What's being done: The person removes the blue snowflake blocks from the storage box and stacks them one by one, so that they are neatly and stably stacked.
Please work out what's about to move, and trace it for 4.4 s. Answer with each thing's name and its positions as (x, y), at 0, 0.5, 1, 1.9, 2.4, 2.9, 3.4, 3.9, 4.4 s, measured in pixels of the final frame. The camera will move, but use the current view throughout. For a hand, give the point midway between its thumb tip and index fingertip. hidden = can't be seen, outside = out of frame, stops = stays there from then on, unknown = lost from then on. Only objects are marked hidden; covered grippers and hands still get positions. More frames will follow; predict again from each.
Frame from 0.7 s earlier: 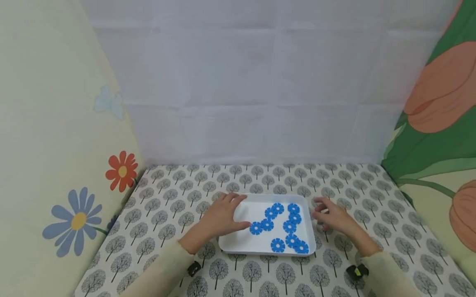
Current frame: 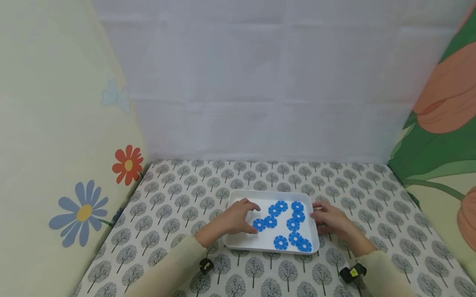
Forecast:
blue snowflake block: (259, 224) (259, 224) (259, 225) (251, 215) (234, 207) (221, 203) (212, 202) stops
left hand: (243, 221) (245, 227) (246, 226) (239, 216) (221, 208) (208, 203) (200, 202) stops

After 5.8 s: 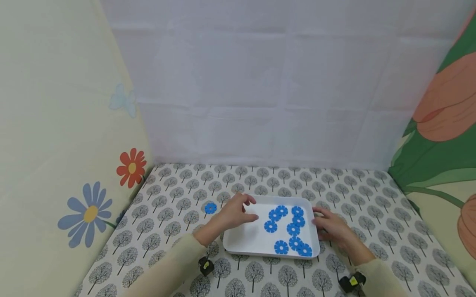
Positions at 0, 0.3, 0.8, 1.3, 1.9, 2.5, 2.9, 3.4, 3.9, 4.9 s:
blue snowflake block: (271, 226) (271, 226) (271, 226) (270, 226) (271, 226) (265, 225) (253, 222) (240, 212) (226, 203) (211, 201)
left hand: (241, 210) (248, 213) (254, 220) (257, 226) (257, 227) (251, 226) (240, 222) (227, 212) (213, 201) (199, 200)

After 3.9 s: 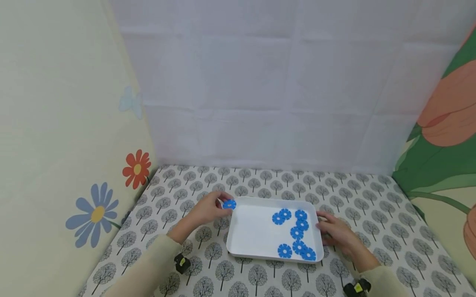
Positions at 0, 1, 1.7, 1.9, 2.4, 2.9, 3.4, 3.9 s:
blue snowflake block: (229, 205) (214, 203) (213, 206) stops
left hand: (217, 203) (203, 202) (202, 205) (202, 207) (202, 208) (202, 209) (204, 203) (221, 201)

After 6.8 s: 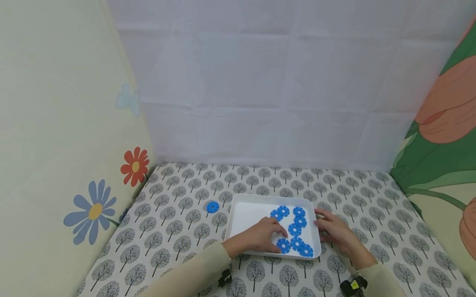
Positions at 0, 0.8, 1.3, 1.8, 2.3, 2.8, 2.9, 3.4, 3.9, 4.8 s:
blue snowflake block: (283, 246) (282, 245) (281, 242) (279, 237) (273, 228) (254, 213) (251, 211) (232, 204) (219, 201) (212, 204)
left hand: (268, 244) (268, 246) (267, 242) (266, 238) (260, 228) (241, 213) (238, 211) (219, 203) (207, 201) (200, 203)

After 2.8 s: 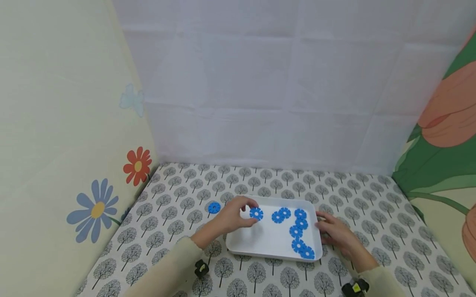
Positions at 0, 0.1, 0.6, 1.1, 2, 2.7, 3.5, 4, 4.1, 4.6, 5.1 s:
blue snowflake block: (256, 214) (252, 212) (234, 204) (221, 202) (213, 205) stops
left hand: (243, 214) (239, 211) (220, 203) (208, 201) (201, 203) (201, 205) (210, 198) (226, 198) (229, 199) (241, 205) (251, 208)

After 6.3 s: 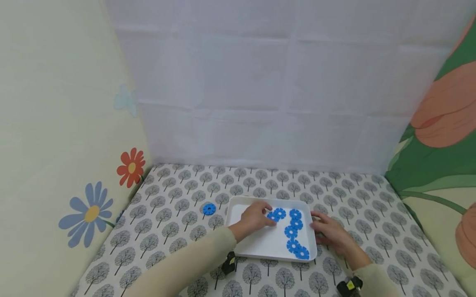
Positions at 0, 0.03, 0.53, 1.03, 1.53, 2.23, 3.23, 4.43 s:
blue snowflake block: (273, 217) (273, 217) (273, 217) (273, 217) (273, 216) (271, 213) (254, 209) (217, 198)
left hand: (259, 216) (259, 217) (259, 217) (259, 217) (259, 218) (258, 216) (241, 210) (205, 197)

